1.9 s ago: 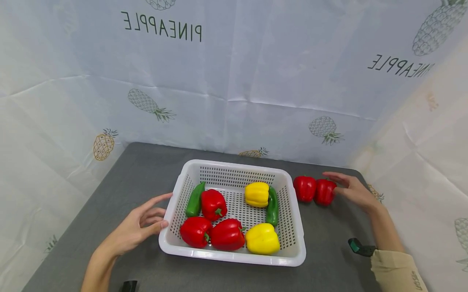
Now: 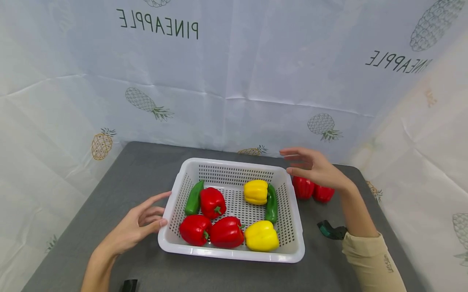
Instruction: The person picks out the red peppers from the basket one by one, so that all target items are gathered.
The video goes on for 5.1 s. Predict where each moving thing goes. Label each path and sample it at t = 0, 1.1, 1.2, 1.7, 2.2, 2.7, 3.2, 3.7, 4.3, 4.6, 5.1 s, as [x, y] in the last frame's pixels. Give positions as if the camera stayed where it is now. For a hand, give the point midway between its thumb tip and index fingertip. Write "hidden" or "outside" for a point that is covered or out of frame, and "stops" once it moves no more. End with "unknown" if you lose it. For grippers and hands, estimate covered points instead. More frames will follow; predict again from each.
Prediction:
red bell pepper: [213, 203] [213, 203] [213, 203] [213, 203] [212, 203] [213, 203] [216, 196] [227, 185] [240, 180] [251, 180] [273, 176]
right hand: [286, 164] [232, 176] [229, 178] [216, 186] [208, 197] [208, 202] [211, 193] [224, 181] [239, 177] [250, 175] [273, 173]

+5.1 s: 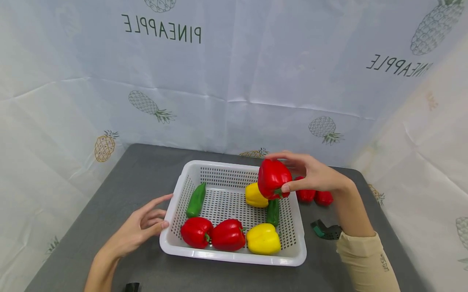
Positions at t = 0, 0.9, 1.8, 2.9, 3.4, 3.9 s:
red bell pepper: [274, 178] [321, 178] [353, 181] [353, 202] [351, 207] [351, 206]
right hand: [275, 176] [326, 171] [360, 177] [359, 199] [357, 204] [360, 200]

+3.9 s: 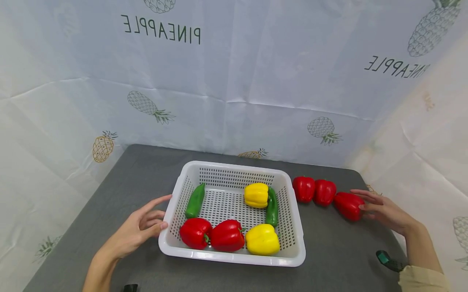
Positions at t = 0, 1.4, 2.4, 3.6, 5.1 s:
red bell pepper: [350, 206] [350, 201] [348, 203] [348, 204] [345, 197]
right hand: [359, 200] [354, 197] [349, 199] [353, 195] [348, 193]

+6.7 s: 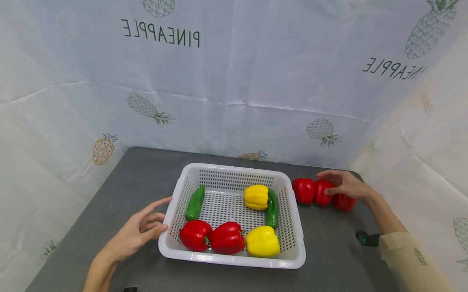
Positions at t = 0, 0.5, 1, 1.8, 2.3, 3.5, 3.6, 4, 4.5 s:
right hand: [323, 186] [323, 186] [319, 181] [294, 172] [264, 178] [219, 227] [220, 229] [222, 234] [224, 239]

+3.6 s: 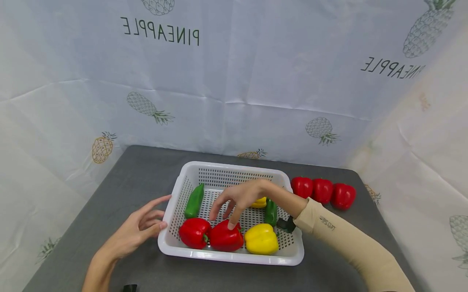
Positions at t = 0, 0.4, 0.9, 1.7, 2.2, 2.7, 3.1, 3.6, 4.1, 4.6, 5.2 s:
red bell pepper: [226, 236] [226, 236] [226, 237] [230, 233] [235, 211] [247, 199] [256, 192] [266, 182] [281, 174] [285, 172] [294, 169]
right hand: [219, 227] [221, 232] [223, 236] [225, 233] [233, 210] [246, 198] [257, 190] [270, 175] [283, 169] [289, 165] [297, 159]

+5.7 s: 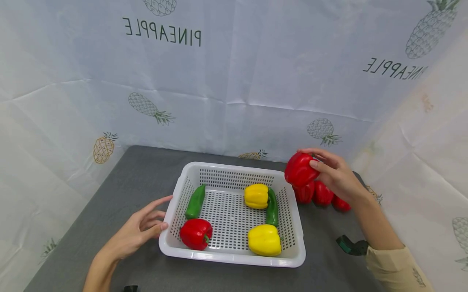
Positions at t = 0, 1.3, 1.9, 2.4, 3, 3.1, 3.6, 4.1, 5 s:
red bell pepper: [302, 169] [313, 174] [320, 193] [313, 211] [311, 218] stops
right hand: [308, 159] [318, 169] [325, 187] [315, 206] [311, 213] [311, 213] [311, 214] [312, 212] [314, 212]

